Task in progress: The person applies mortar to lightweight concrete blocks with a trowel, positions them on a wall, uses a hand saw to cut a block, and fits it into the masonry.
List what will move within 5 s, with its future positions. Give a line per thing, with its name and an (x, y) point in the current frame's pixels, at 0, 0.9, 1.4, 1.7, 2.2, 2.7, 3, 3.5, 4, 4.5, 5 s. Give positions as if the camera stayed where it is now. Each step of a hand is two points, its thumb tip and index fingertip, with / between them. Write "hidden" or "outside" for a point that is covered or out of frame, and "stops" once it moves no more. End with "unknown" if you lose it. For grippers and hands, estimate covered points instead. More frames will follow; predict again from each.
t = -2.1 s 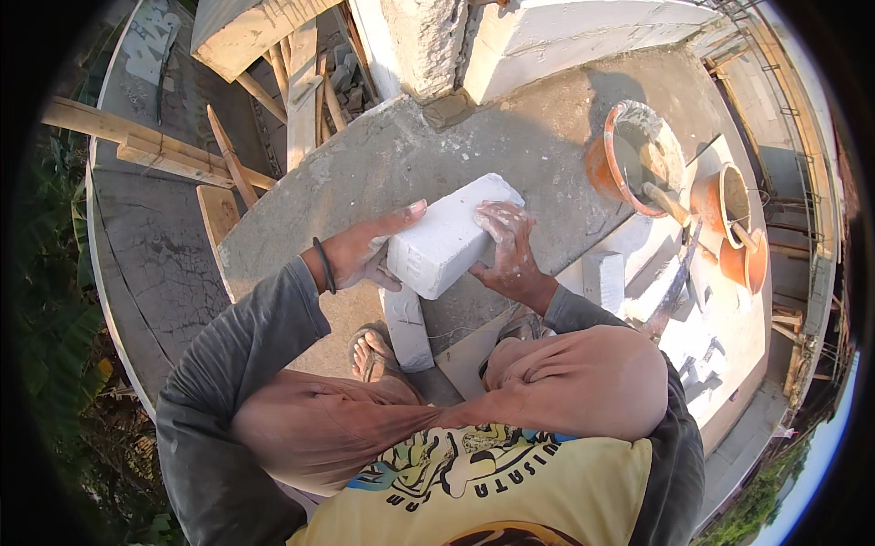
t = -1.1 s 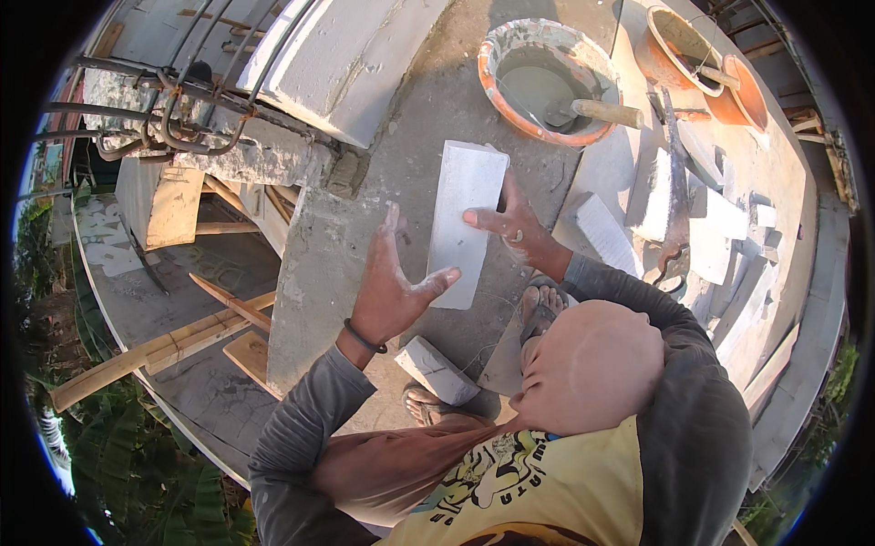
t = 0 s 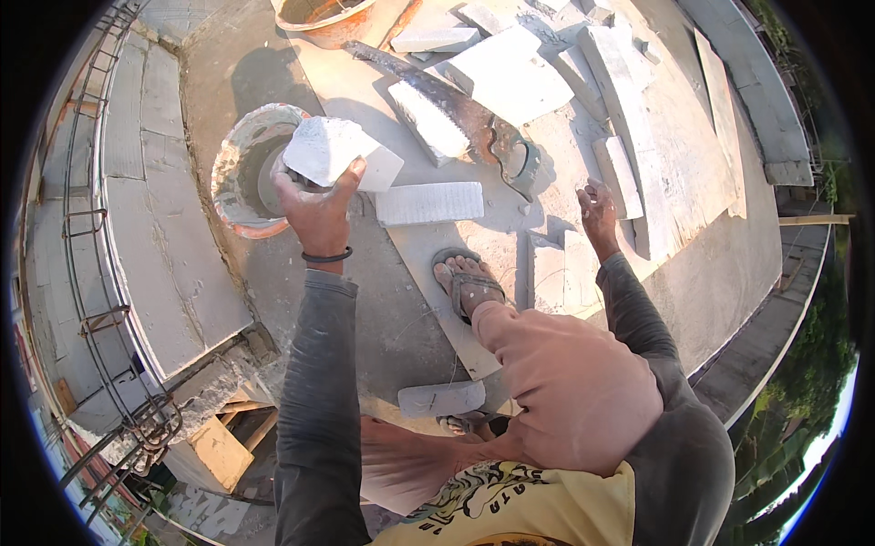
white lightweight concrete block: (342, 154) (399, 137) (393, 124) (429, 80) (455, 94) (450, 93) (450, 91) (439, 87) (439, 86) (445, 94) (437, 101)
hand saw: (458, 112) (443, 134) (434, 111) (518, 92) (501, 72) (499, 77) (500, 77) (504, 84) (509, 84) (528, 90) (549, 143)
left hand: (364, 161)/(303, 143) (386, 153)/(368, 102) (398, 121)/(366, 84) (436, 69)/(401, 34) (452, 67)/(427, 37) (447, 64)/(418, 36) (444, 59)/(420, 35) (428, 56)/(415, 34) (427, 69)/(414, 37) (437, 95)/(418, 49) (426, 112)/(400, 60)
right hand: (582, 188)/(591, 181) (490, 213)/(499, 185) (479, 193)/(492, 162) (536, 191)/(554, 164) (530, 183)/(552, 155) (527, 196)/(548, 167) (529, 197)/(549, 169) (526, 203)/(544, 172) (516, 185)/(536, 146) (527, 194)/(551, 160) (539, 251)/(566, 207)

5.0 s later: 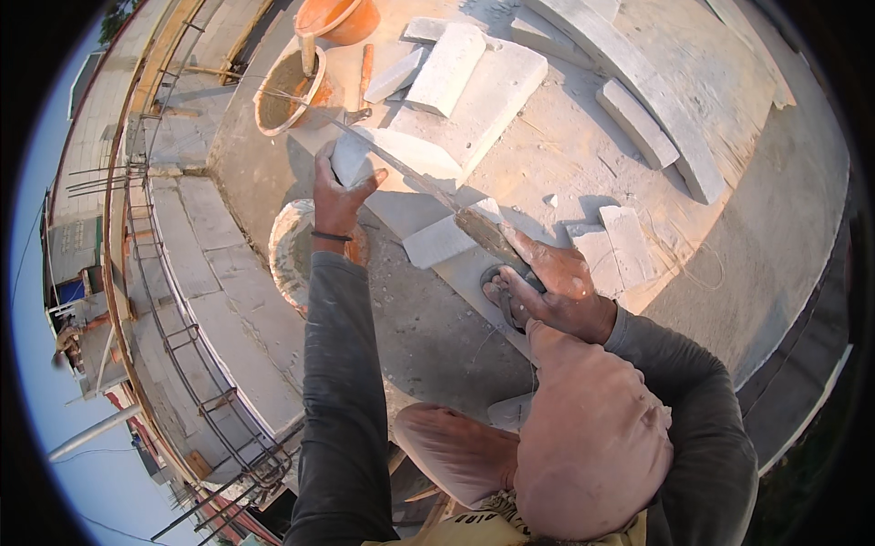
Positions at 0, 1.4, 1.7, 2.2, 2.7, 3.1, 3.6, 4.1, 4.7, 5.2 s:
white lightweight concrete block: (391, 160) (418, 198) (449, 219) (466, 225) (365, 305) (352, 364) (371, 372) (372, 351) (362, 407) (374, 394)
hand saw: (431, 188) (434, 195) (447, 187) (449, 171) (468, 132) (371, 229) stops
left hand: (384, 176)/(342, 142) (436, 232)/(385, 191) (469, 246)/(436, 200) (492, 252)/(462, 213) (349, 327)/(318, 313) (360, 357)/(327, 374) (412, 368)/(384, 394) (426, 399)/(402, 409) (381, 390)/(359, 417) (430, 416)/(427, 419)
right hand: (511, 274)/(511, 223) (521, 283)/(519, 225) (541, 266)/(543, 223) (542, 259)/(547, 222) (549, 178)/(562, 156) (410, 305)/(389, 281) (379, 388)/(335, 358) (350, 337)/(350, 328) (355, 419)/(329, 399) (347, 401)/(326, 384)

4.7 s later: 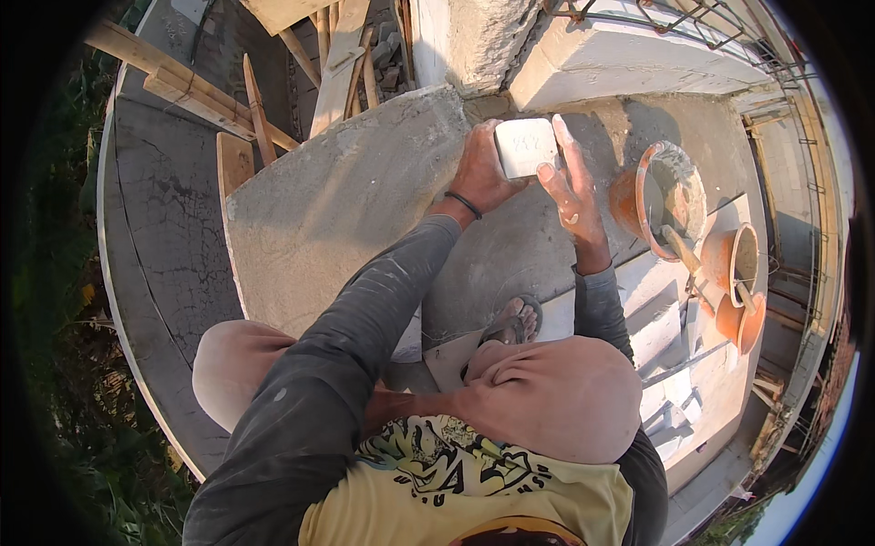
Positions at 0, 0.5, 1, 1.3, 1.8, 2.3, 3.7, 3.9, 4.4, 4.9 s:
white lightweight concrete block: (525, 147) (517, 157) (512, 145) (509, 135) (501, 135) (501, 135) (487, 149) (511, 162) (503, 153) (442, 136)
mortar trowel with wooden handle: (675, 242) (675, 242) (675, 242) (675, 242) (675, 242) (671, 235) (682, 232) (677, 238) (677, 238) (667, 226)
left hand: (529, 181)/(501, 121) (416, 174)/(404, 160) (485, 186)/(466, 140) (488, 170)/(476, 108) (520, 177)/(476, 100) (473, 152)/(472, 83) (483, 178)/(487, 112) (498, 188)/(499, 114) (496, 174)/(467, 114) (445, 126)/(415, 114)
right hand: (550, 163)/(567, 121) (557, 148)/(574, 120) (526, 134)/(559, 126) (548, 141)/(549, 123) (538, 187)/(548, 170) (675, 239)/(682, 231) (669, 225)/(682, 213) (575, 196)/(571, 191) (556, 202)/(538, 179) (656, 199)/(668, 185)

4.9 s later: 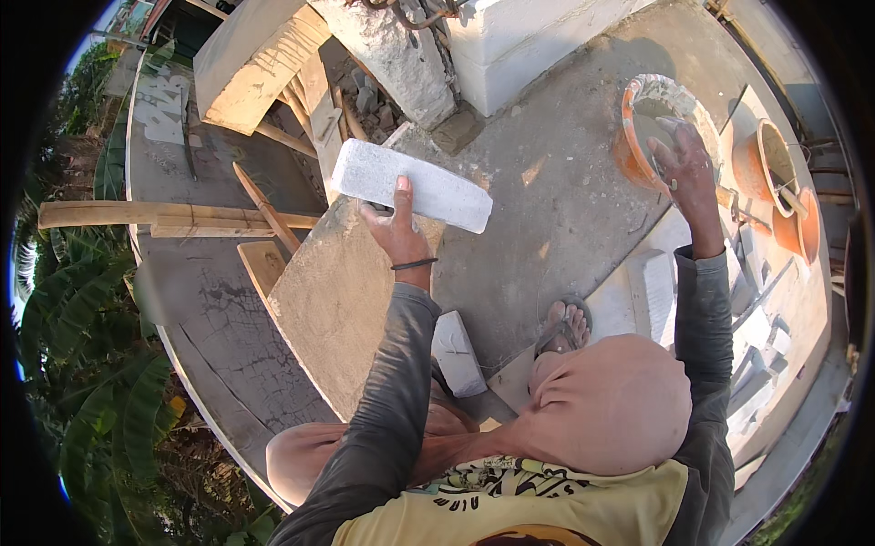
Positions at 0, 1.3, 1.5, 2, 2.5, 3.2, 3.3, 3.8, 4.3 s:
white lightweight concrete block: (413, 186) (424, 187) (460, 190) (586, 142) (623, 141) (622, 138) (617, 140) (629, 157) (584, 148)
mortar trowel with wooden handle: (677, 171) (681, 164) (682, 168) (696, 174) (725, 190) (689, 201) (677, 196) (671, 182) (688, 160)
left hand: (403, 180)/(379, 177) (371, 191)/(394, 167) (410, 183)/(445, 160) (540, 105)/(577, 108) (594, 106)/(615, 107) (579, 112)/(608, 110) (577, 111)/(610, 112) (587, 112)/(619, 122) (550, 101)/(584, 114)
right hand: (650, 148)/(657, 126) (686, 167)/(688, 161) (680, 167)/(684, 164) (718, 184)/(713, 185) (737, 214)/(733, 210) (679, 254)/(704, 226) (677, 255)/(702, 224) (675, 223)/(686, 195) (691, 171)/(695, 161)

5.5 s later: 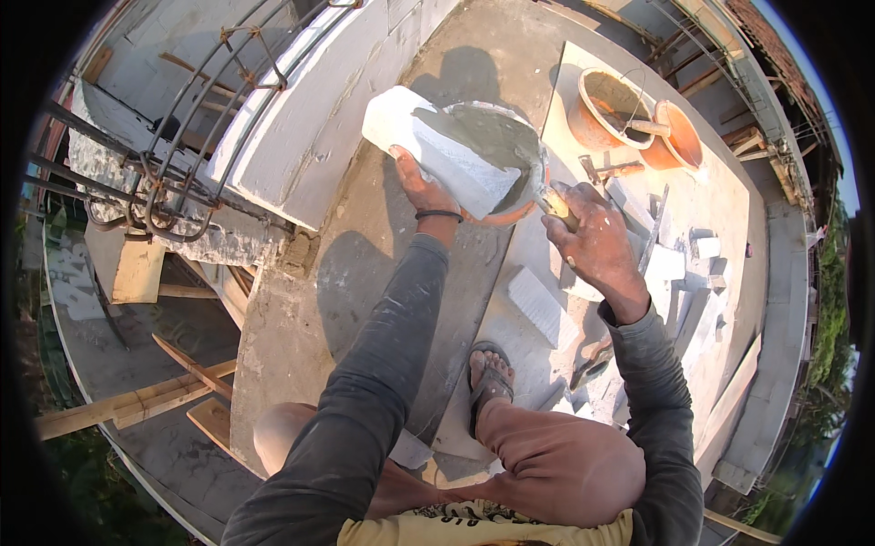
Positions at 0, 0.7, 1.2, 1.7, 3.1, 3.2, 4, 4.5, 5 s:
white lightweight concrete block: (440, 150) (468, 141) (431, 168) (424, 192) (451, 177) (465, 179) (414, 207) (420, 191) (460, 147)
mortar trowel with wooden handle: (530, 175) (536, 162) (524, 167) (511, 184) (554, 145) (532, 148) (506, 161) (518, 174) (529, 145)
left hand: (391, 153)/(412, 129) (421, 121)/(454, 113) (387, 148)/(430, 143) (373, 169)/(413, 163) (410, 155)/(449, 150) (423, 154)/(458, 152) (371, 187)/(409, 177) (371, 178)/(406, 159) (413, 145)/(430, 125)
right hand: (554, 223)/(558, 192) (568, 194)/(567, 169) (534, 187)/(534, 173) (527, 183)/(529, 194) (579, 200)/(577, 167) (583, 189)/(579, 164) (520, 167)/(522, 165) (546, 185)/(540, 176) (563, 176)/(566, 152)

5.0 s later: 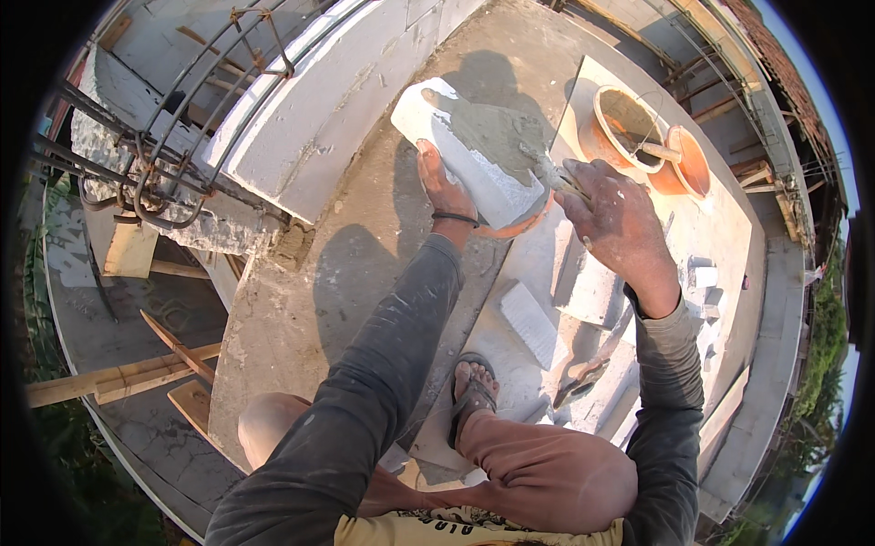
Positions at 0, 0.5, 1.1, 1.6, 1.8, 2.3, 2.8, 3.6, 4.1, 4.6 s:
white lightweight concrete block: (468, 153) (480, 169) (463, 188) (468, 186) (459, 178) (431, 157) (409, 165) (402, 130) (441, 94) (448, 101)
mortar trowel with wooden handle: (540, 161) (528, 124) (542, 175) (548, 176) (540, 201) (533, 234) (555, 203) (522, 197) (544, 180) (511, 197)
left hand: (420, 147)/(439, 127) (426, 150)/(462, 136) (428, 155)/(470, 149) (421, 157)/(462, 152) (412, 153)/(452, 142) (387, 147)/(423, 125) (351, 159)/(381, 131) (363, 129)/(374, 101) (404, 96)/(399, 76) (419, 102)/(402, 79)
right hand: (572, 198)/(577, 172) (562, 172)/(567, 143) (599, 213)/(597, 182) (583, 186)/(587, 199) (592, 203)/(588, 211) (578, 259)/(577, 251) (589, 222)/(586, 220) (535, 229)/(537, 230) (521, 232)/(537, 210) (473, 245)/(498, 220)

